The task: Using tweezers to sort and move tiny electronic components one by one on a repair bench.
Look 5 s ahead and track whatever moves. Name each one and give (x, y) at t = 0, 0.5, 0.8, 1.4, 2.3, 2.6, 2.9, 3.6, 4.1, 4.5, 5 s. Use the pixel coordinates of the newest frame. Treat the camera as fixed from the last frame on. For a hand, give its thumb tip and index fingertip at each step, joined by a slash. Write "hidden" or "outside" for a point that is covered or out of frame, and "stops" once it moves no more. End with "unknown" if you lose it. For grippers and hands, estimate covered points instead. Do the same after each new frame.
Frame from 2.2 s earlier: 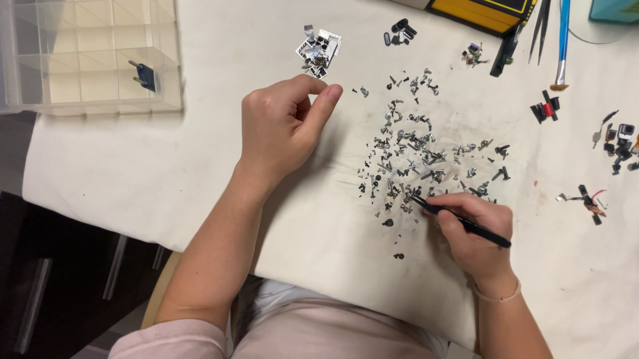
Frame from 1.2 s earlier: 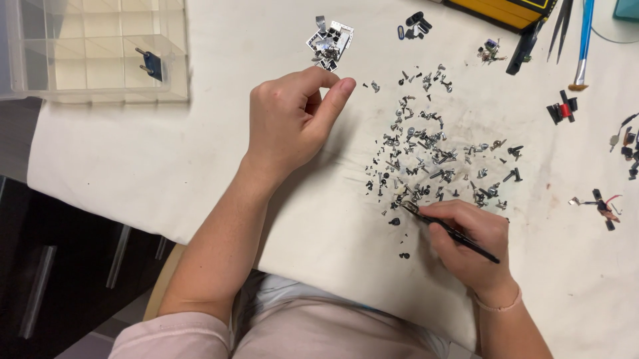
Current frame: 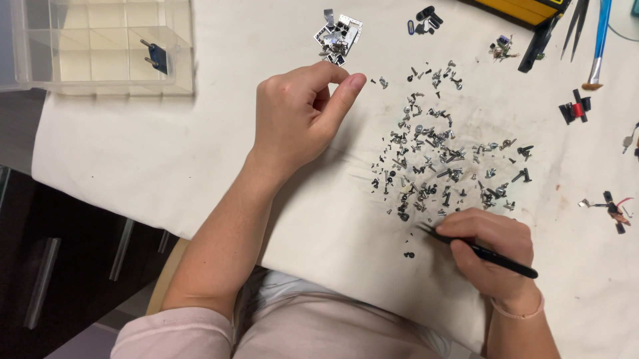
black curved tweezers: (477, 250) (479, 263) (502, 241) (516, 227) (505, 223) (477, 198) (487, 207) (477, 177) (510, 169) stops
left hand: (357, 79)/(346, 97) (357, 78)/(345, 97) (356, 78)/(348, 97) (352, 77)/(342, 98) (349, 77)/(341, 94) (349, 78)/(341, 92) (349, 77)/(343, 91) (348, 78)/(343, 91) (349, 79)/(342, 96) (346, 79)/(340, 95) (288, 34)/(286, 63)
right hand: (454, 236)/(444, 234) (453, 250)/(444, 258) (483, 227)/(467, 224) (503, 218)/(484, 208) (488, 210)/(485, 203) (467, 188)/(463, 178) (476, 192)/(473, 184) (466, 171)/(469, 158) (501, 159)/(501, 147) (494, 162)/(492, 152) (497, 159)/(494, 154)

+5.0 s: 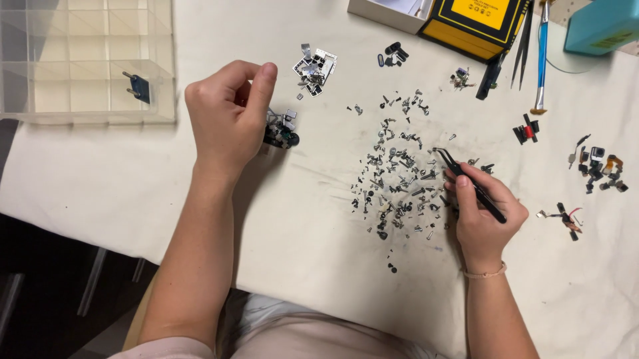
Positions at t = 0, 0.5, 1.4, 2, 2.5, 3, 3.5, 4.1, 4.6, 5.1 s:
black curved tweezers: (472, 185) (474, 190) (439, 200) (348, 182) (499, 194) (515, 200) (526, 210) (537, 217) (559, 210) (529, 198)
left hand: (269, 66)/(268, 91) (272, 67)/(272, 91) (267, 59)/(271, 86) (264, 68)/(268, 85) (275, 78)/(277, 98) (283, 82)/(281, 101) stops
right hand: (464, 175)/(461, 170) (468, 178)/(464, 172) (425, 186)/(423, 178) (334, 181)/(335, 160) (505, 196)/(498, 167) (529, 201)/(530, 167) (529, 191)/(524, 179) (532, 196)/(551, 188) (550, 190)/(576, 198) (517, 183)/(539, 183)

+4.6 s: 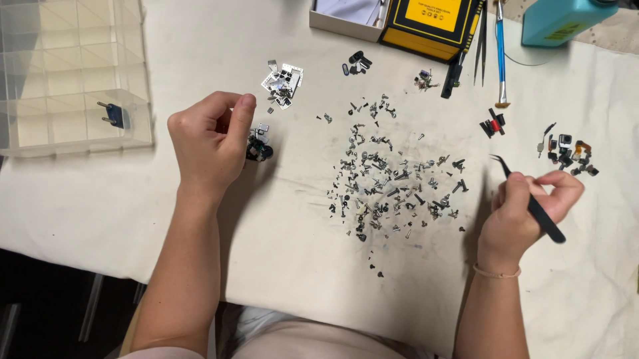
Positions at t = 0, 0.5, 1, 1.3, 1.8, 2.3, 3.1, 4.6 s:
black curved tweezers: (529, 199) (501, 191) (500, 159) (486, 145) (483, 143) (506, 217) (461, 226) (521, 189)
black screw: (459, 163) (458, 165) (455, 137) (446, 126) stops
black screw: hidden hidden hidden hidden hidden (418, 199) (416, 197) (451, 131)
right hand: (519, 181)/(543, 187) (489, 176)/(509, 175) (490, 144)/(509, 141) (478, 132)/(493, 127) (470, 123)/(491, 126) (494, 193)/(499, 204) (446, 215)/(449, 221) (508, 166)/(516, 173)

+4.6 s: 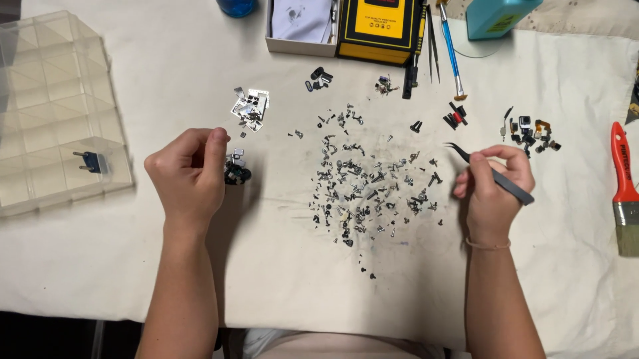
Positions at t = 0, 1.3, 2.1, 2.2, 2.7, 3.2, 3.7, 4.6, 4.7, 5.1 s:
black curved tweezers: (491, 174) (452, 158) (488, 204) (485, 205) (481, 209) (456, 159) (451, 164) (425, 175) (423, 174) (480, 143)
long black screw: (431, 181) (423, 132) stops
black screw: (437, 177) (437, 177) (437, 177) (437, 177) (441, 179) (426, 131) stops
black screw: hidden hidden hidden hidden hidden hidden hidden (377, 179) (375, 178) (433, 130)
right hand: (475, 153)/(483, 159) (441, 148)/(450, 140) (475, 191)/(479, 193) (471, 194)/(476, 196) (466, 194)/(471, 183) (446, 148)/(464, 134) (443, 150)/(460, 135) (404, 178)/(403, 173) (403, 175)/(403, 171) (464, 128)/(471, 136)

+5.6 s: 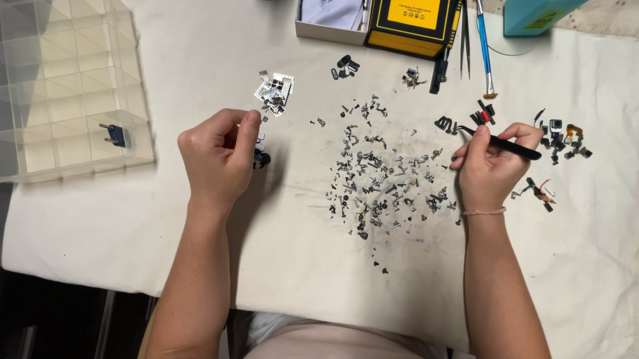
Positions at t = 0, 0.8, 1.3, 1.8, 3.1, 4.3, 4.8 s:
black curved tweezers: (499, 143) (502, 160) (443, 179) (443, 178) (501, 158) (525, 165) (506, 149)
black screw: hidden hidden hidden (391, 187) (460, 134) (453, 138) (453, 138)
right hand: (487, 125)/(503, 139) (484, 144)/(488, 143) (424, 188)/(421, 180) (422, 184)/(421, 179) (491, 140)/(495, 142) (529, 147)/(518, 144) (500, 148)/(520, 154)

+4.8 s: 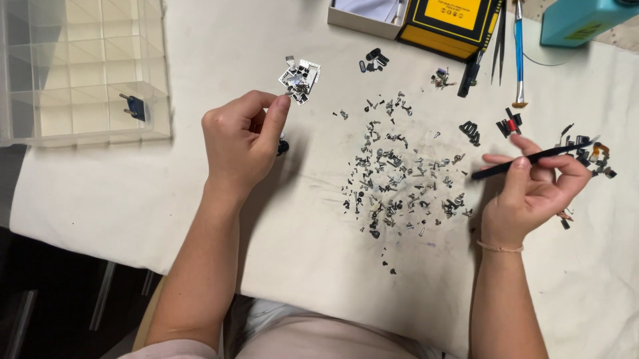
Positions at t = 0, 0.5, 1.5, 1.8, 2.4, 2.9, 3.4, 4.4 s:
black curved tweezers: (532, 159) (439, 176) (404, 233) (397, 235) (506, 238) (513, 245) (505, 243) (502, 195)
short wide-headed black screw: (375, 233) (375, 233) (375, 233) (375, 236) (481, 213) (495, 219) hidden hidden
right hand: (526, 157)/(547, 166) (438, 176)/(433, 163) (411, 238)/(394, 230) (406, 239)/(393, 231) (500, 238)/(500, 228) (511, 247)/(512, 236) (506, 248)/(509, 237) (500, 193)/(500, 184)

